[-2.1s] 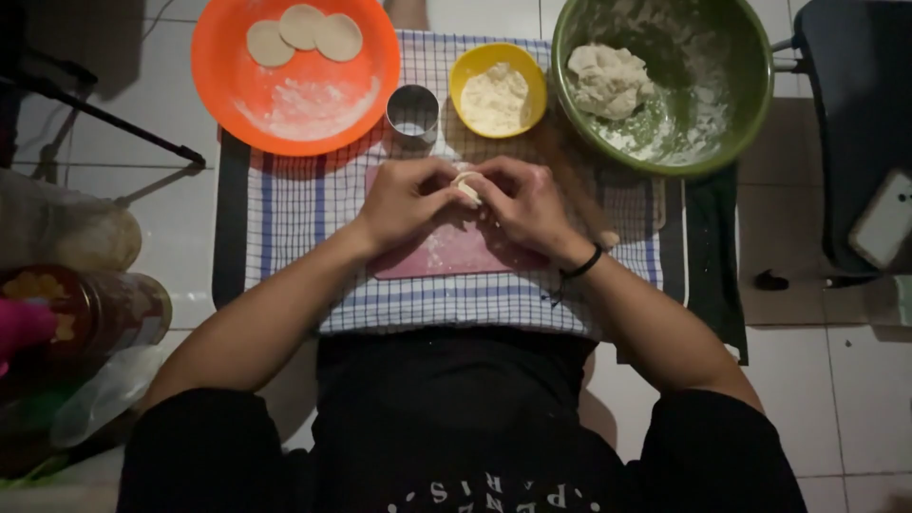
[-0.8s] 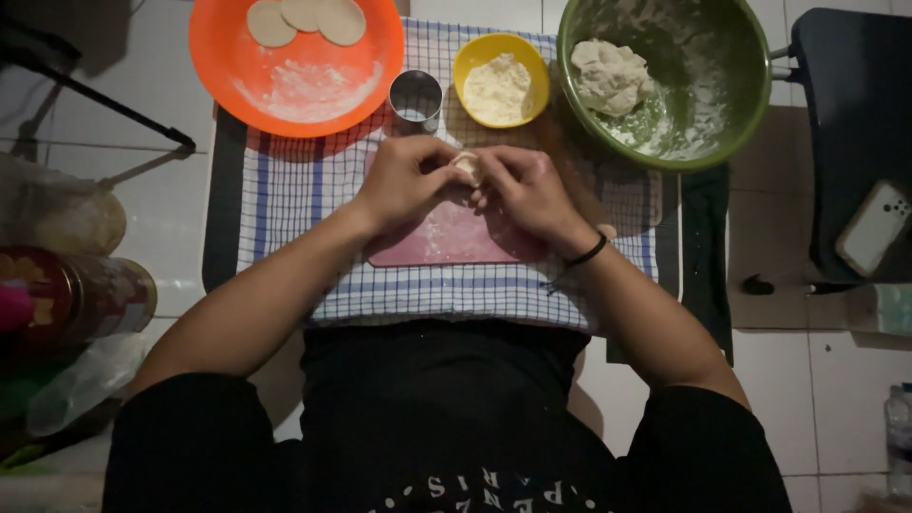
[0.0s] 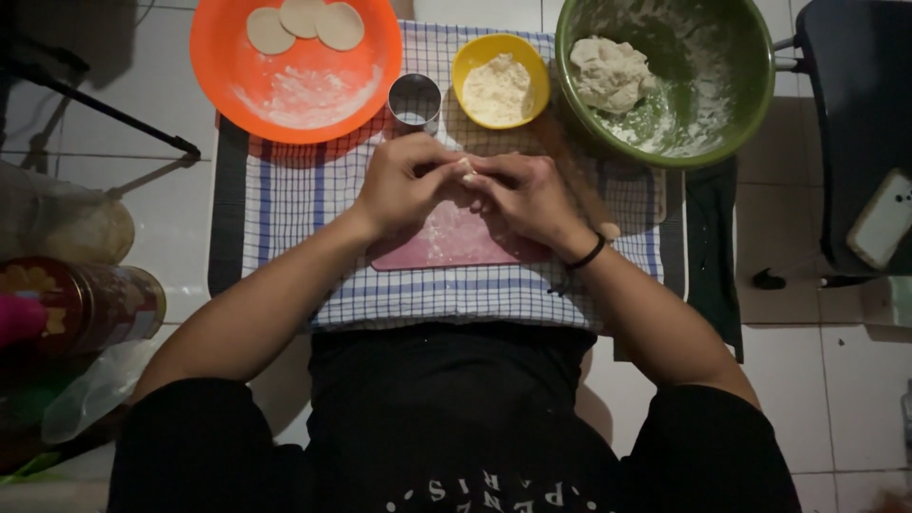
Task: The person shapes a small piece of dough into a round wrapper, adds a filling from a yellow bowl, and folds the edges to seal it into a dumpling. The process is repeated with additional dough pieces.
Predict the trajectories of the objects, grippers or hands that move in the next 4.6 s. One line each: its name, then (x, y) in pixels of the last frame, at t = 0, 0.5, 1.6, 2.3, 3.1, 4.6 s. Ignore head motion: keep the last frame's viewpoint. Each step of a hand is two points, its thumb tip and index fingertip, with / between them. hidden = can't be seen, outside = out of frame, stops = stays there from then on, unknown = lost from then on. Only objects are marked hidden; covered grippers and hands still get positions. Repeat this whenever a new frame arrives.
left hand: (467, 167)/(465, 155) (466, 162)/(469, 143) (471, 175)/(471, 146) (460, 155)/(457, 138) (481, 172)/(477, 156) (475, 171)/(477, 151)
right hand: (466, 184)/(467, 161) (464, 177)/(466, 161) (475, 165)/(474, 153) (466, 176)/(466, 155) (477, 174)/(473, 165) (477, 163)/(476, 140)

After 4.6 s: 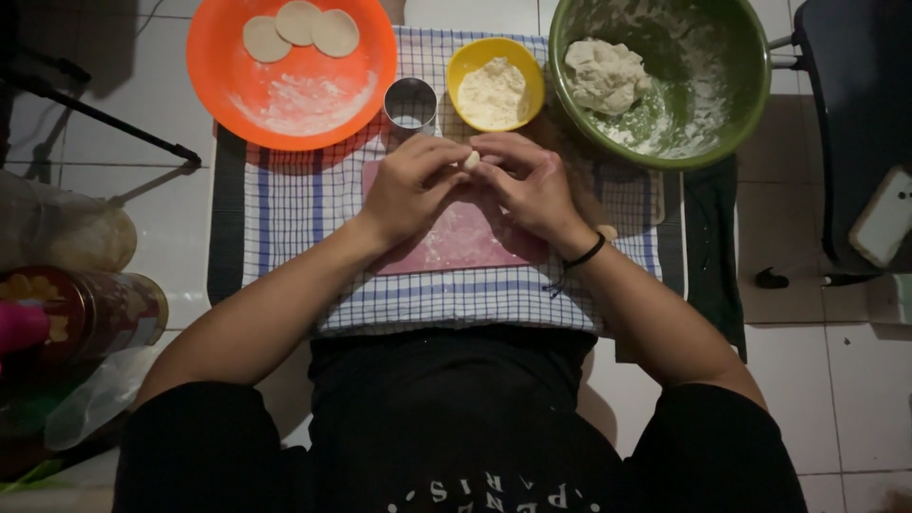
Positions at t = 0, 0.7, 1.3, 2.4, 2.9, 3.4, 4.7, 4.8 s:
small dough piece: (470, 161) (470, 175) (468, 161) (471, 175) (466, 155) (466, 162) (452, 169) (452, 169)
left hand: (469, 174)/(471, 155) (480, 190)/(477, 160) (464, 170)/(465, 144) (475, 180)/(477, 170) (473, 166)/(467, 137) (480, 176)/(477, 147) (458, 169)/(471, 158) (458, 171)/(470, 159)
right hand: (471, 166)/(470, 143) (473, 168)/(476, 158) (473, 176)/(469, 143) (470, 169)/(474, 160) (483, 156)/(467, 146) (474, 163)/(471, 157) (480, 196)/(488, 198) (478, 197)/(485, 198)

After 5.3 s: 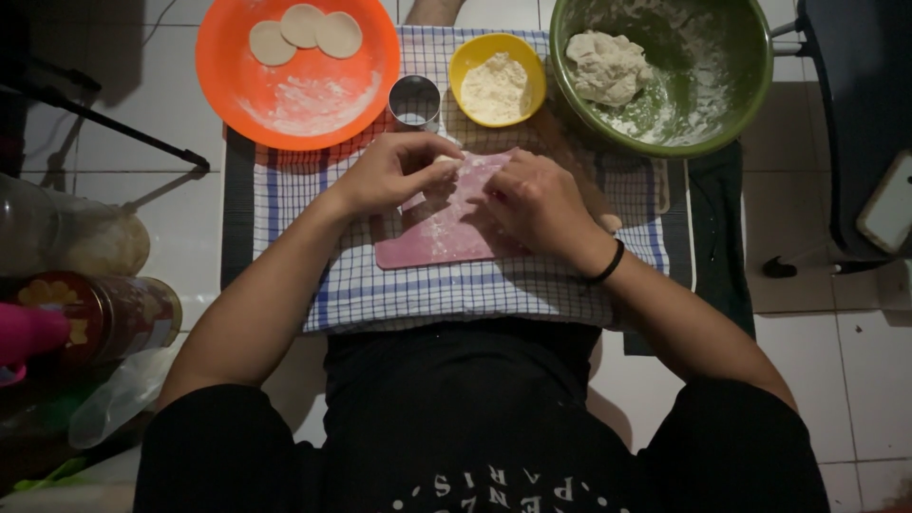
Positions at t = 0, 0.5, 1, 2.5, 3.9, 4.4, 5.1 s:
small dough piece: (446, 162) (450, 168) (459, 175) (454, 174) (443, 169) (436, 174) (435, 173)
small yellow bowl: (497, 80) (497, 80) (497, 80) (497, 80) (499, 85) (495, 101) (489, 111)
left hand: (452, 166)/(467, 154) (456, 175)/(468, 160) (460, 186)/(471, 170) (460, 181)/(471, 166) (447, 177)/(463, 168) (443, 182)/(460, 171) (440, 175)/(456, 172)
right hand: (481, 197)/(488, 197) (493, 181)/(500, 183) (564, 118)/(569, 100) (582, 122)/(572, 103) (511, 130)/(512, 129) (509, 147)/(501, 150) (481, 138)/(478, 113)

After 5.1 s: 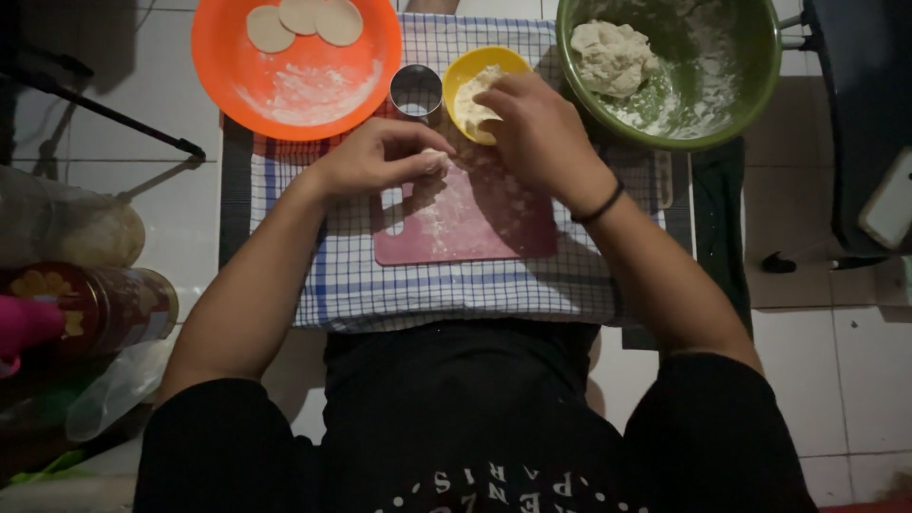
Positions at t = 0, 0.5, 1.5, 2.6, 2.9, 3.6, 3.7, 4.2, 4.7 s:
right hand: (482, 125)/(479, 99) (471, 116)/(471, 121) (493, 92)/(488, 102) (471, 189)/(467, 181) (469, 197)/(464, 194) (479, 172)/(460, 171) (474, 180)/(483, 189) (473, 161)/(476, 166) (479, 130)/(491, 132)

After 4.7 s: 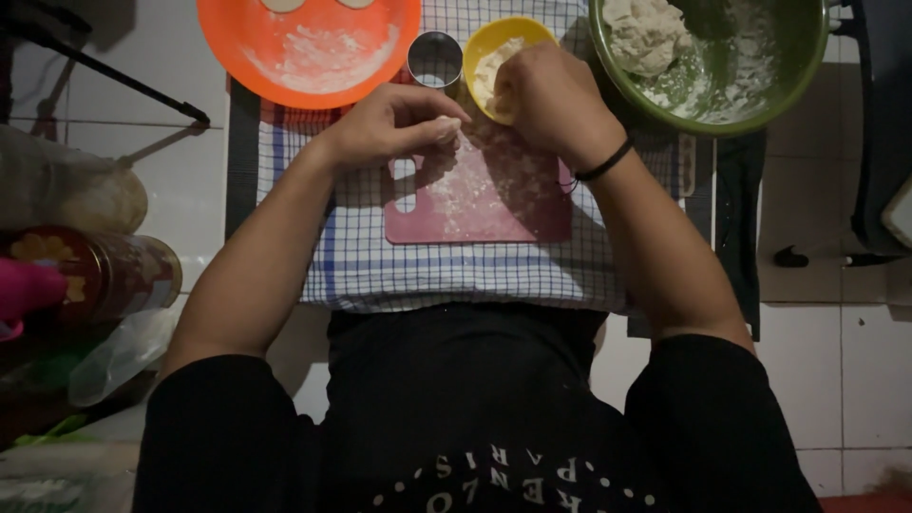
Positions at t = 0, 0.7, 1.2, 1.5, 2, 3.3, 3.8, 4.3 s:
right hand: (498, 102)/(510, 104) (521, 73)/(511, 86) (489, 151)/(487, 156) (492, 142)/(489, 150) (505, 86)/(506, 97) (461, 269)/(472, 204) (467, 267)/(478, 198) (477, 260)/(498, 193)

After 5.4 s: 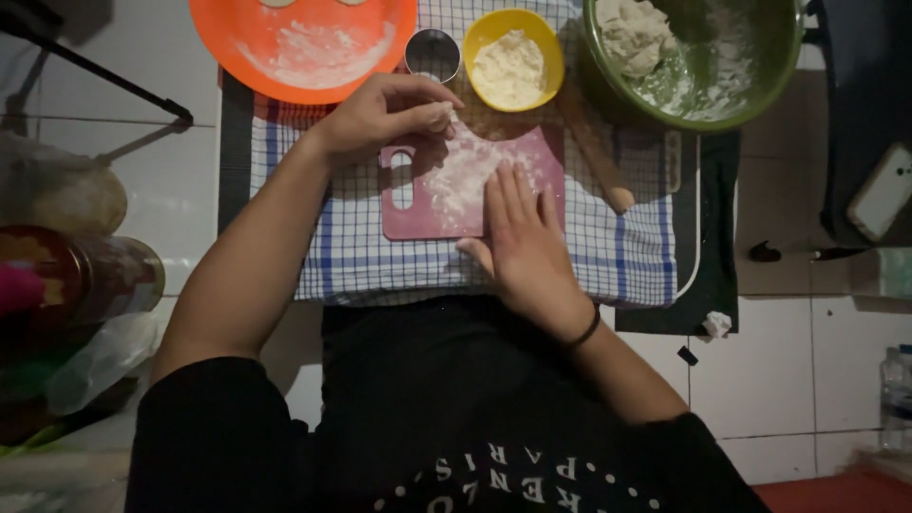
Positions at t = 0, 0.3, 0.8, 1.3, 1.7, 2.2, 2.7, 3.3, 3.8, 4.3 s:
small dough piece: (442, 115) (444, 116) (445, 121) (445, 124) (446, 126) (445, 122) (460, 129) hidden hidden hidden
left hand: (444, 118)/(462, 109) (445, 118)/(462, 109) (445, 122)/(464, 113) (449, 124)/(467, 119) (449, 127)/(468, 119) (448, 134)/(465, 100) (456, 138)/(473, 123) (451, 103)/(450, 94) (454, 75)/(470, 62) (462, 71)/(450, 69)
right hand: (457, 241)/(490, 175) (466, 234)/(473, 189) (523, 130)/(510, 75) (505, 102)/(503, 81) (513, 82)/(526, 100) (511, 56)/(505, 68) (495, 116)/(470, 111) (490, 186)/(482, 136) (495, 175)/(493, 151) (501, 171)/(493, 146)

